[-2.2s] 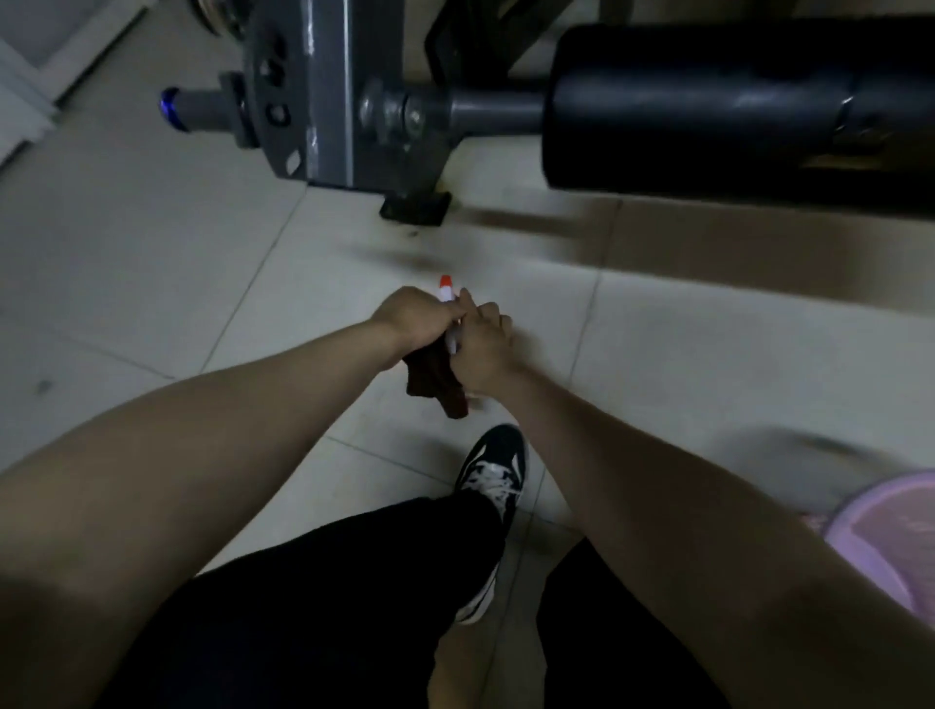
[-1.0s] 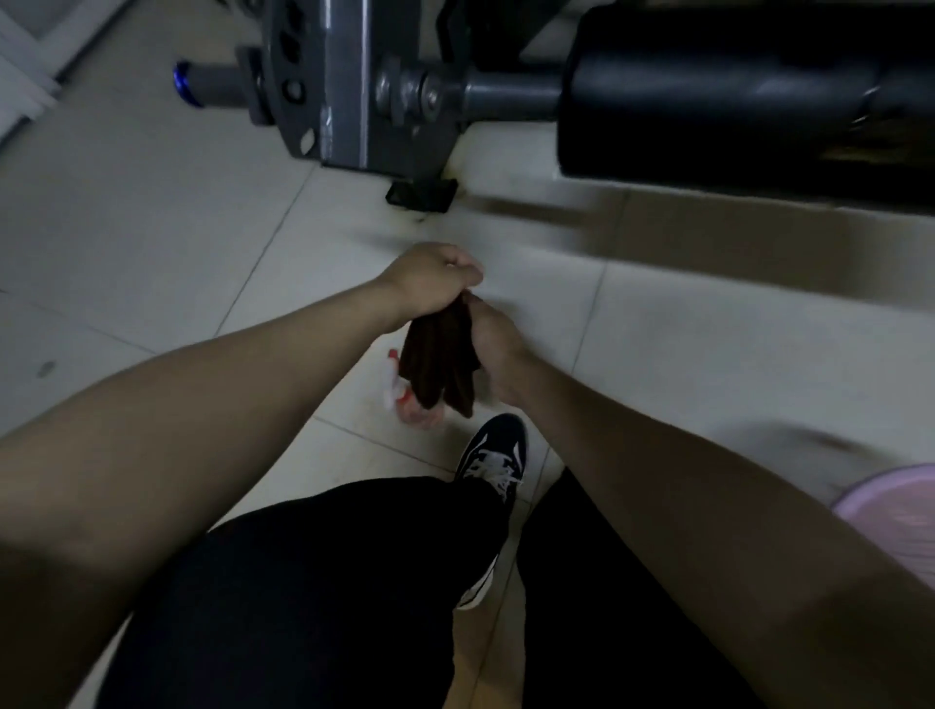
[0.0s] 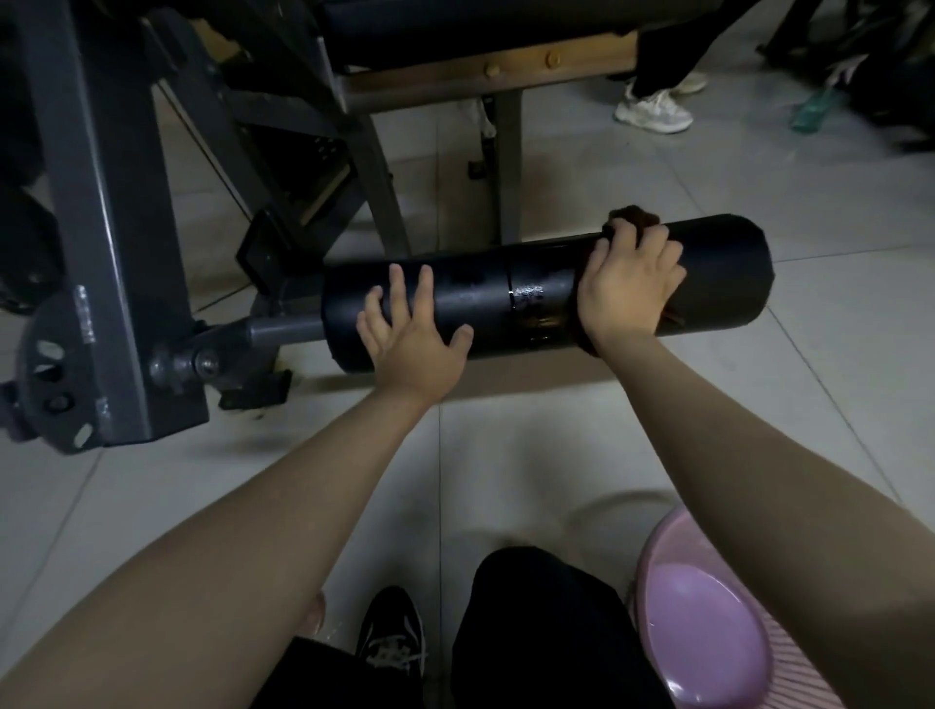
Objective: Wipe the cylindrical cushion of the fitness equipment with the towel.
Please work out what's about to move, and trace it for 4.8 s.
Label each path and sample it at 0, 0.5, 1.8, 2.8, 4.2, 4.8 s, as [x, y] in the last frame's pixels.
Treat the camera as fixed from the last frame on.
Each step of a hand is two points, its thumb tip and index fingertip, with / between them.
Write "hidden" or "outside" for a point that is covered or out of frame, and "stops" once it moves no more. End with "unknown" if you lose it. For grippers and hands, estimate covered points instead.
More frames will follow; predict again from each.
dark brown towel: [625, 241] [480, 267] [474, 255] [548, 249] [540, 246] [595, 235]
black cylindrical cushion: [549, 294] [549, 294] [555, 295] [519, 304] stops
left hand: [464, 324]/[422, 266] [462, 330]/[415, 261] [473, 336]/[428, 267] [526, 337]/[506, 271] [522, 289]/[505, 259] [525, 296]/[510, 257]
right hand: [608, 245]/[622, 234] [433, 260]/[431, 237] [471, 271]/[475, 250] [564, 255]/[560, 228] [537, 284]/[543, 247] [596, 261]/[596, 232]

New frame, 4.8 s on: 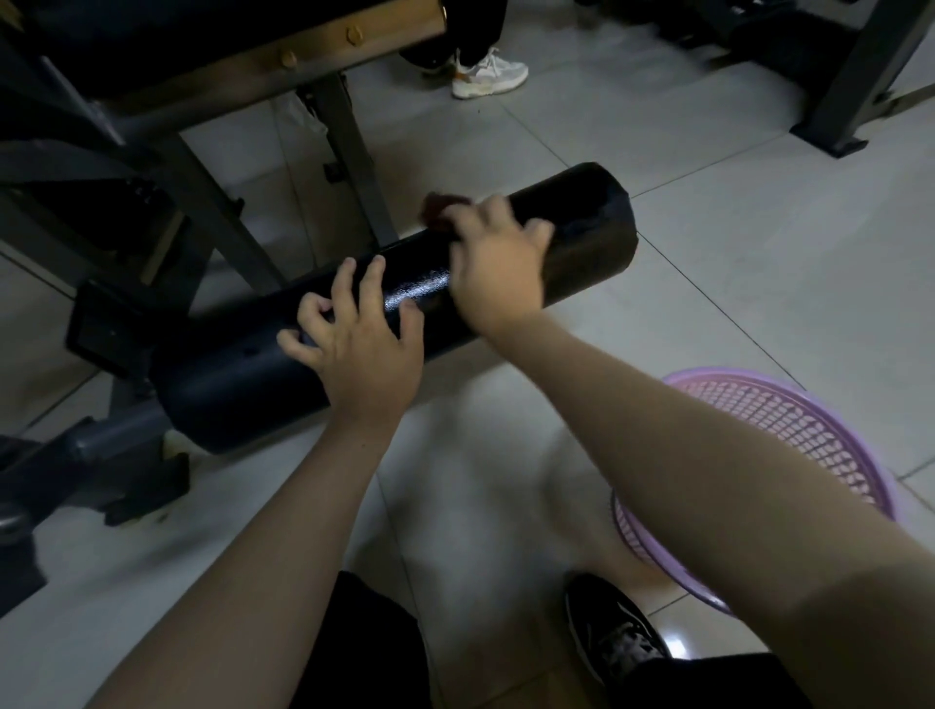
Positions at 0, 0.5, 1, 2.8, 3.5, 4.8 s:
dark brown towel: [453, 219] [547, 180] [420, 230] [184, 320] [138, 345] [223, 318]
left hand: [399, 305]/[370, 267] [402, 307]/[371, 270] [404, 325]/[369, 274] [283, 380]/[129, 383] [205, 389]/[160, 375] [263, 376]/[136, 372]
right hand: [462, 247]/[454, 215] [575, 202]/[559, 159] [428, 241]/[429, 219] [232, 339]/[221, 311] [141, 379]/[139, 359] [272, 351]/[253, 319]

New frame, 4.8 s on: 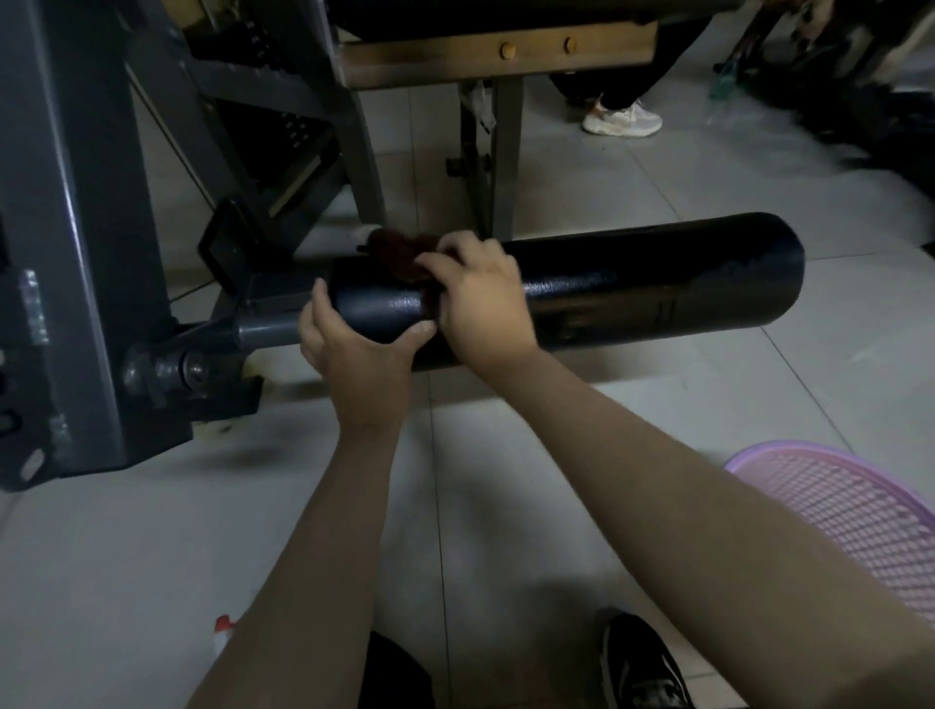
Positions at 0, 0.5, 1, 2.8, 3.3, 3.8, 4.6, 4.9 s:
dark brown towel: [409, 254] [452, 237] [406, 252] [563, 244] [372, 250] [451, 250] [727, 227] [563, 229]
left hand: [423, 318]/[320, 280] [429, 323]/[317, 282] [426, 319]/[303, 279] [431, 317]/[326, 305] unknown
right hand: [441, 297]/[429, 264] [461, 251]/[462, 220] [443, 282]/[425, 240] [582, 259]/[584, 229] [357, 296]/[350, 261] [483, 265]/[469, 236] [738, 254]/[729, 217] [545, 282]/[534, 255]

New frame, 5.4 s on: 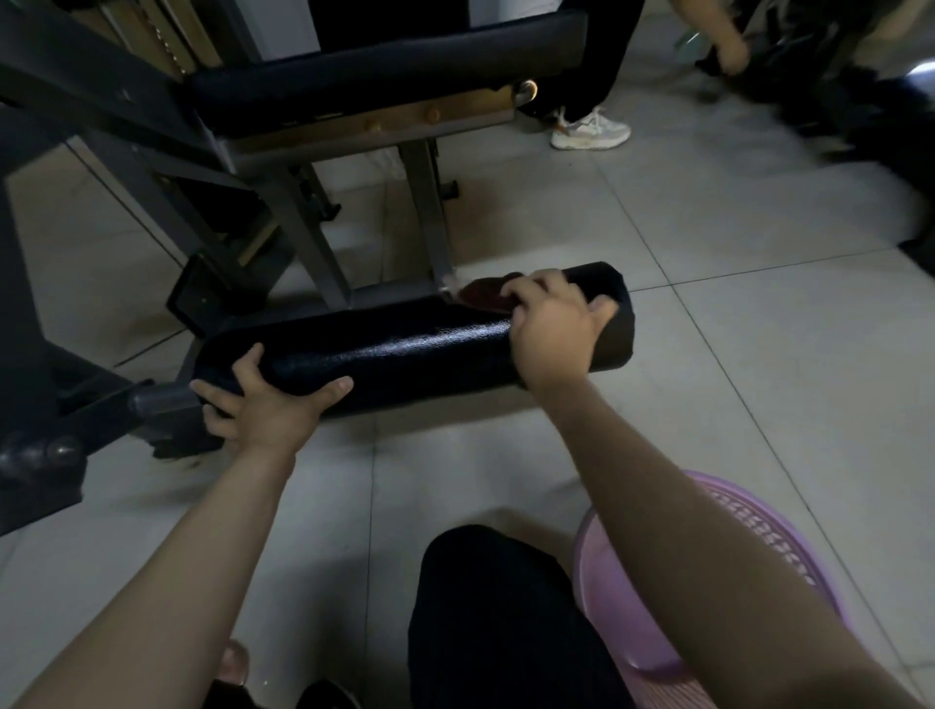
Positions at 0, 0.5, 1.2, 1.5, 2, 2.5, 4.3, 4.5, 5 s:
dark brown towel: [497, 295] [510, 287] [517, 290] [557, 285] [322, 317] [387, 304] [291, 366] [224, 335] [331, 308]
black cylindrical cushion: [418, 345] [420, 348] [417, 348] [418, 347] [428, 346] [430, 347] stops
left hand: [348, 374]/[259, 347] [338, 375]/[260, 348] [331, 373]/[257, 344] [333, 373]/[256, 345] [319, 369]/[236, 350] [304, 390]/[191, 372] [277, 406]/[239, 375] [236, 380]/[202, 366] [287, 382]/[190, 359]
right hand: [527, 316]/[513, 296] [506, 330]/[497, 305] [545, 314]/[530, 285] [565, 322]/[561, 283] [325, 358]/[309, 337] [389, 331]/[393, 301] [185, 365]/[178, 330] [203, 361]/[201, 331] [329, 320]/[331, 305]

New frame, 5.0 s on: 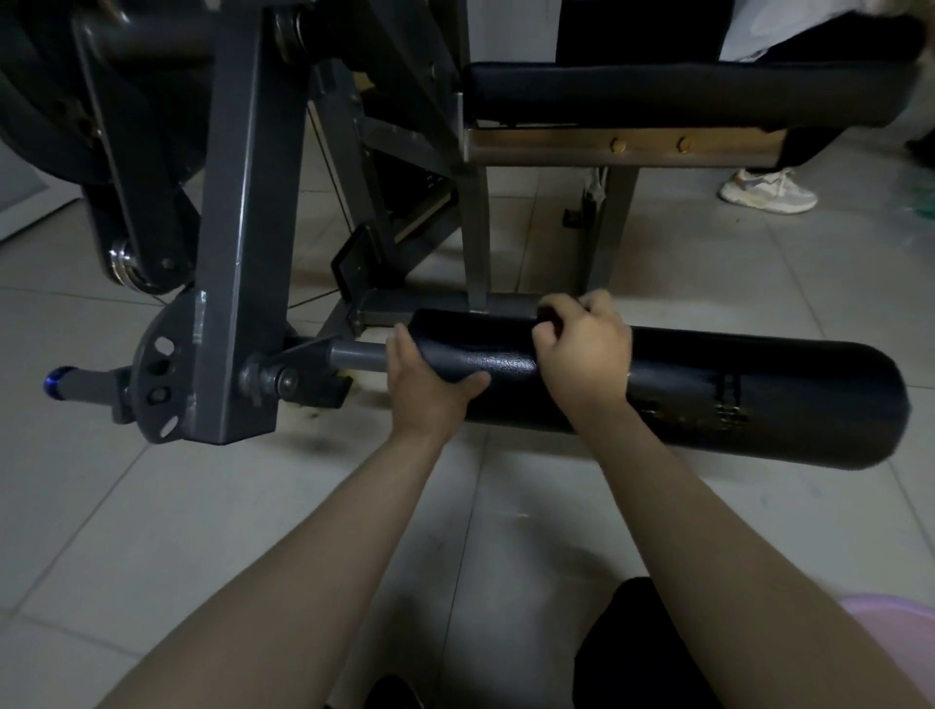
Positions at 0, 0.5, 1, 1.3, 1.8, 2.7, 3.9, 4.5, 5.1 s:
dark brown towel: [552, 316] [449, 327] [478, 315] [461, 324] [718, 330] [871, 350] [839, 342] [741, 339] [783, 326]
black cylindrical cushion: [650, 384] [650, 384] [650, 383] [647, 383] [622, 380] [619, 387] [600, 383] [604, 381] [624, 384]
left hand: [482, 375]/[397, 326] [473, 405]/[391, 364] [479, 380]/[397, 340] [462, 376]/[391, 334] [495, 361]/[470, 324] [701, 404]/[684, 329] [876, 404]/[883, 363] [745, 359]/[736, 331] [798, 388]/[806, 361]
right hand: [550, 328]/[549, 312] [444, 353]/[432, 331] [472, 329]/[465, 309] [449, 341]/[440, 320] [733, 339]/[719, 321] [914, 376]/[900, 342] [911, 392]/[892, 369] [885, 398]/[898, 370] [870, 386]/[874, 338]

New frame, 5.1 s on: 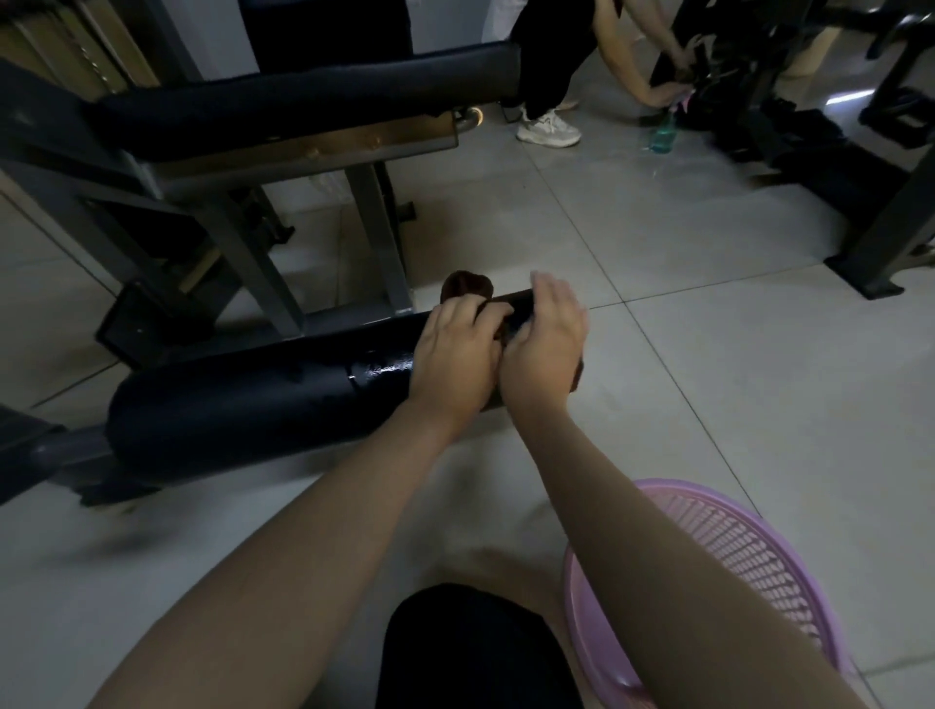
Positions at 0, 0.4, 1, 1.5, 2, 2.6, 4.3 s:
dark brown towel: [466, 291] [248, 357] [228, 356] [134, 385] [230, 396] [220, 381] [120, 433]
black cylindrical cushion: [348, 386] [365, 377] [360, 380] [334, 394] [312, 408] [331, 393] [351, 384]
left hand: [491, 341]/[497, 315] [249, 380]/[259, 349] [296, 404]/[293, 356] [171, 386]/[174, 348] [129, 413]/[135, 385] [178, 421]/[124, 397] [182, 444]/[148, 417]
right hand: [530, 325]/[534, 282] [349, 376]/[345, 336] [358, 372]/[344, 325] [309, 381]/[305, 322] [245, 383]/[224, 365] [206, 397]/[228, 369] [139, 454]/[118, 440]

